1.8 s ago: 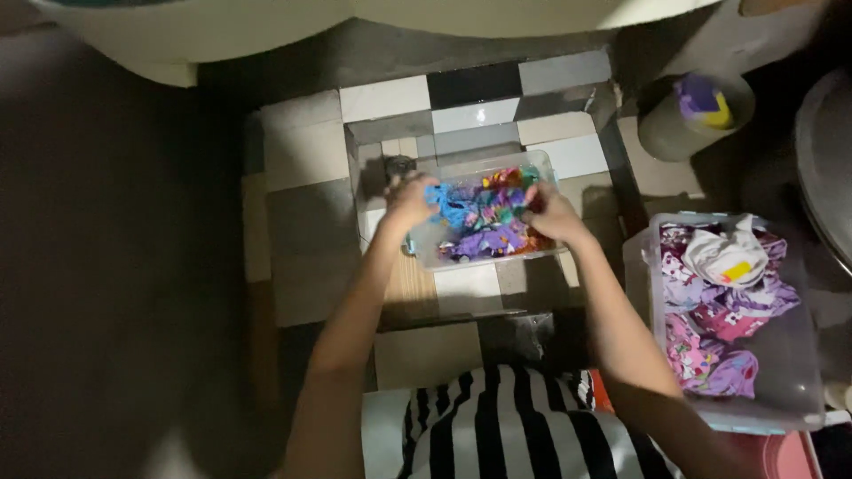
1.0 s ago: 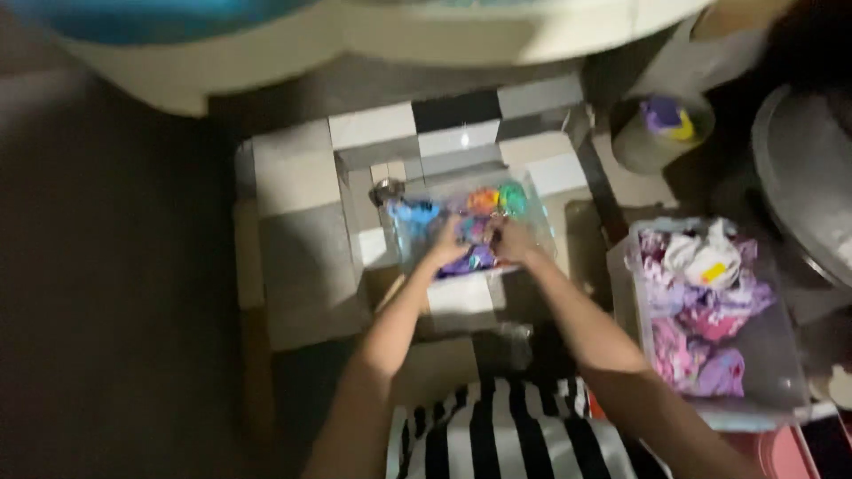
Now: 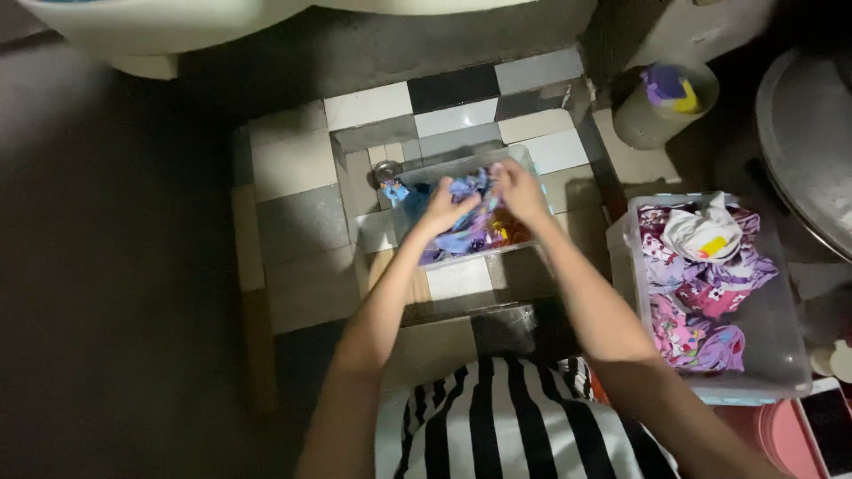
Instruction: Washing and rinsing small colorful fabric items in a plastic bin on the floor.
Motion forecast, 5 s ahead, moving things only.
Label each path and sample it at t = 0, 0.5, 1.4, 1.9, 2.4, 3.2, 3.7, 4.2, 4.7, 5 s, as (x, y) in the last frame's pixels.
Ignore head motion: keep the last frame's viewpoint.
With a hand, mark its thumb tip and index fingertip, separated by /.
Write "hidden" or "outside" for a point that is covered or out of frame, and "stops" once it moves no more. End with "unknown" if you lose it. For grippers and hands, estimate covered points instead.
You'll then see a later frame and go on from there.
multicolored purple, teal and yellow patterned cloth: (471, 206) (475, 209) (465, 179) (482, 162) (492, 180) (478, 166) (477, 187) (472, 213) (473, 190) (499, 144)
left hand: (474, 190)/(451, 178) (464, 219)/(453, 195) (474, 147)/(474, 142) (456, 143)/(478, 149) (452, 159)/(462, 172) (435, 144)/(434, 144) (436, 203)/(460, 179) (452, 244)/(458, 205) (428, 208)/(430, 200) (469, 112)/(466, 98)
right hand: (497, 166)/(494, 166) (481, 225)/(494, 221) (472, 202)/(476, 169) (492, 157)/(490, 147) (519, 159)/(517, 156) (542, 157)/(528, 141) (543, 198)/(510, 162) (503, 232)/(486, 199) (526, 204)/(513, 195) (537, 142)/(529, 103)

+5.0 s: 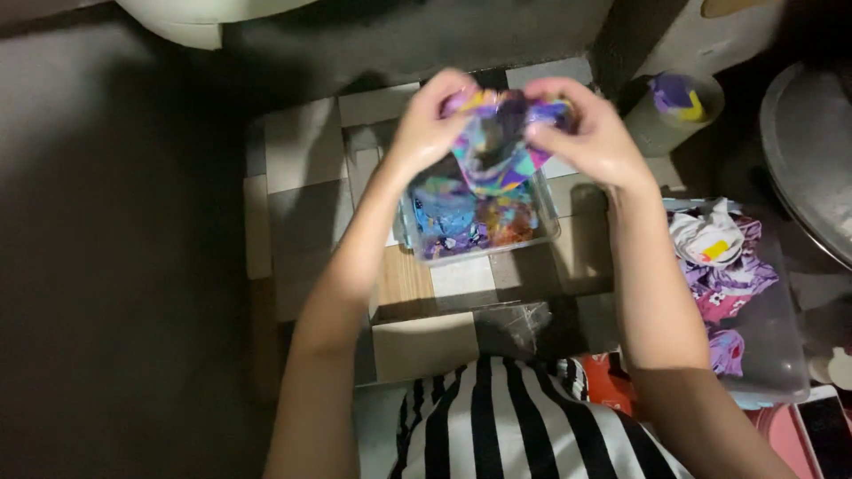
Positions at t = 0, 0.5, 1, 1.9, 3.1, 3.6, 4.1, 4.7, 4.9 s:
multicolored purple, teal and yellow patterned cloth: (501, 137) (481, 220) (481, 224) (496, 156) (479, 172) (482, 191) (512, 209) (703, 224) (673, 234)
left hand: (473, 106)/(470, 92) (481, 248)/(480, 188) (480, 240)/(475, 198) (500, 143)/(496, 122) (477, 149)/(479, 162) (487, 168)/(481, 175) (504, 177)/(501, 183) (674, 206)/(709, 189) (668, 207)/(698, 207)
right hand: (538, 135)/(531, 97) (486, 248)/(483, 220) (493, 240)/(486, 212) (517, 144)/(478, 149) (495, 158)/(484, 159) (487, 172)/(472, 171) (530, 179)/(512, 178) (704, 242)/(744, 226) (665, 272)/(688, 251)

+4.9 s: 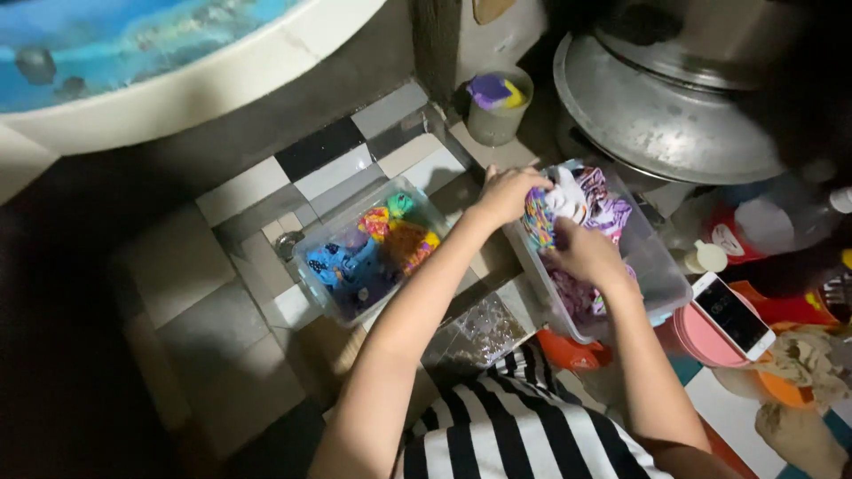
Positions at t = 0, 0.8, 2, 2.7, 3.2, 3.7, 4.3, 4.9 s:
blue cloth with dark polka-dot patches: (339, 261) (339, 261) (342, 252) (338, 244) (355, 257) (340, 232) (334, 232) (359, 260)
orange and yellow patterned cloth: (402, 237) (402, 237) (369, 253) (259, 299) stops
left hand: (526, 196)/(548, 188) (518, 211)/(516, 167) (351, 257)/(331, 255) (331, 226)/(330, 231) (364, 266)/(353, 259) (317, 216)/(312, 212) (325, 223)/(350, 212) (353, 281)/(332, 243)
right hand: (545, 254)/(556, 228) (558, 233)/(573, 204) (400, 239)/(391, 227) (362, 235)/(349, 223) (377, 287)/(381, 273) (350, 249)/(348, 225) (313, 230)/(328, 226) (373, 237)/(380, 222)

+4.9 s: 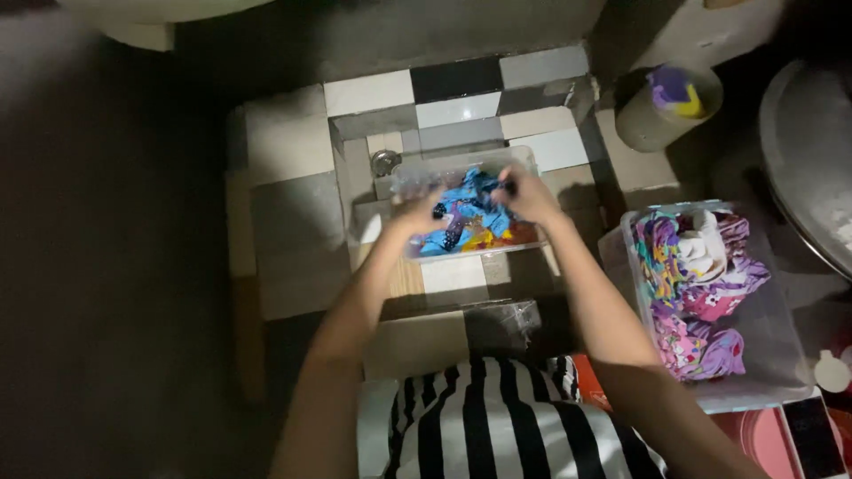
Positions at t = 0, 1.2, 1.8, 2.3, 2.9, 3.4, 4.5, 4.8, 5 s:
blue cloth with dark polka-dot patches: (463, 209) (506, 112) (476, 215) (465, 255) (465, 150) (444, 164) (465, 235) (475, 224) (489, 199)
left hand: (449, 225)/(444, 182) (441, 148)/(475, 147) (468, 167)/(468, 168) (459, 237)/(459, 224) (455, 196)/(456, 191) (445, 149)/(460, 150) (470, 238)/(465, 209) (471, 231)/(471, 213) (469, 215)/(465, 205)
right hand: (493, 193)/(504, 181) (560, 23)/(542, 41) (485, 171)/(491, 171) (475, 238)/(468, 211) (465, 134)/(465, 124) (439, 180)/(444, 162) (476, 252)/(468, 238) (475, 227)/(475, 211) (502, 163)/(505, 152)

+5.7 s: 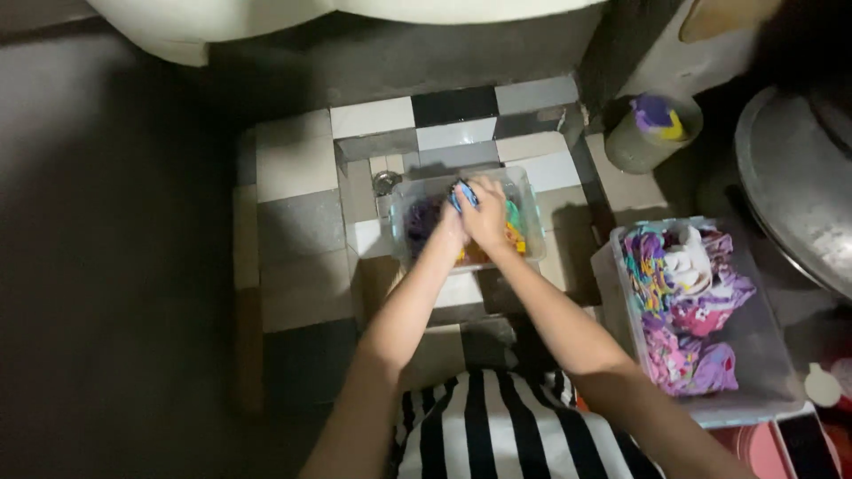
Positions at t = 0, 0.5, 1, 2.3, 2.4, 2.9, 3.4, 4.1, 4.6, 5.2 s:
blue cloth with dark polka-dot patches: (463, 196) (481, 234) (467, 254) (485, 190) (478, 197) (457, 218) (467, 206) (484, 223) (480, 220) (476, 218)
left hand: (457, 176)/(474, 177) (464, 243)/(459, 219) (468, 280)/(460, 259) (505, 185)/(487, 153) (492, 191)/(470, 160) (432, 184)/(460, 191) (456, 181)/(467, 179) (487, 219)/(489, 209) (464, 224)/(499, 228) (490, 241)/(489, 228)
right hand: (457, 188)/(463, 181) (514, 187)/(520, 189) (471, 262)/(465, 230) (457, 228)/(492, 190) (470, 210)/(491, 191) (457, 228)/(470, 203) (449, 219)/(466, 193) (490, 195)/(481, 200) (461, 204)/(462, 200) (458, 194)/(461, 191)

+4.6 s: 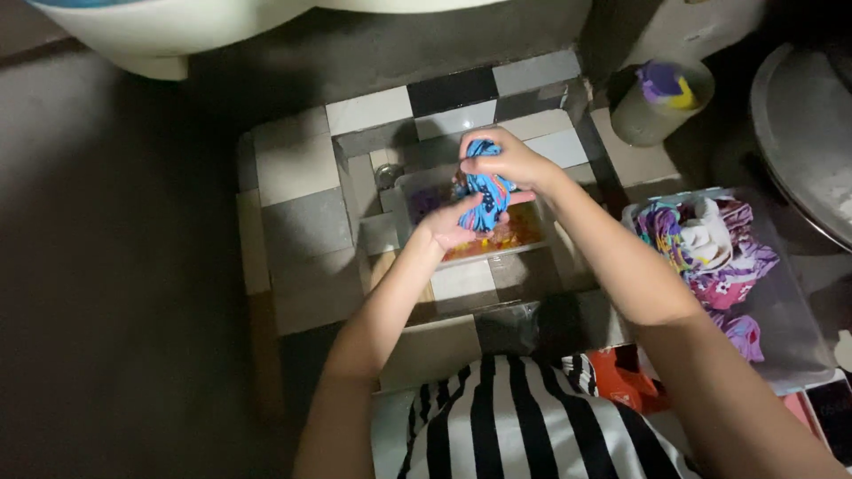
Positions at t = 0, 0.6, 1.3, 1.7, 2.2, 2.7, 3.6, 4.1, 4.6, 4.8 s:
blue cloth with dark polka-dot patches: (485, 186) (481, 186) (493, 192) (552, 167) (725, 326) stops
purple printed cloth: (429, 205) (429, 205) (429, 205) (429, 205) (429, 205) (429, 205) (427, 218) (457, 195) (450, 187) (459, 194)
orange and yellow patterned cloth: (495, 236) (495, 236) (495, 236) (495, 236) (535, 223) (522, 219) (471, 218) stops
left hand: (469, 193)/(505, 196) (497, 211)/(495, 199) (485, 208)/(481, 164) (515, 194)/(481, 142) (515, 242)/(506, 215) (502, 232)/(495, 217) (470, 229)/(465, 220) (441, 155)/(449, 155) (447, 168)/(462, 170) (446, 176)/(460, 187)
right hand: (465, 170)/(466, 167) (462, 163)/(465, 160) (495, 165)/(499, 166) (552, 136)/(567, 137) (718, 264)/(800, 273) (731, 254)/(758, 253) (455, 235)/(461, 222) (490, 176)/(476, 179) (446, 175)/(453, 165) (460, 169)/(462, 172)

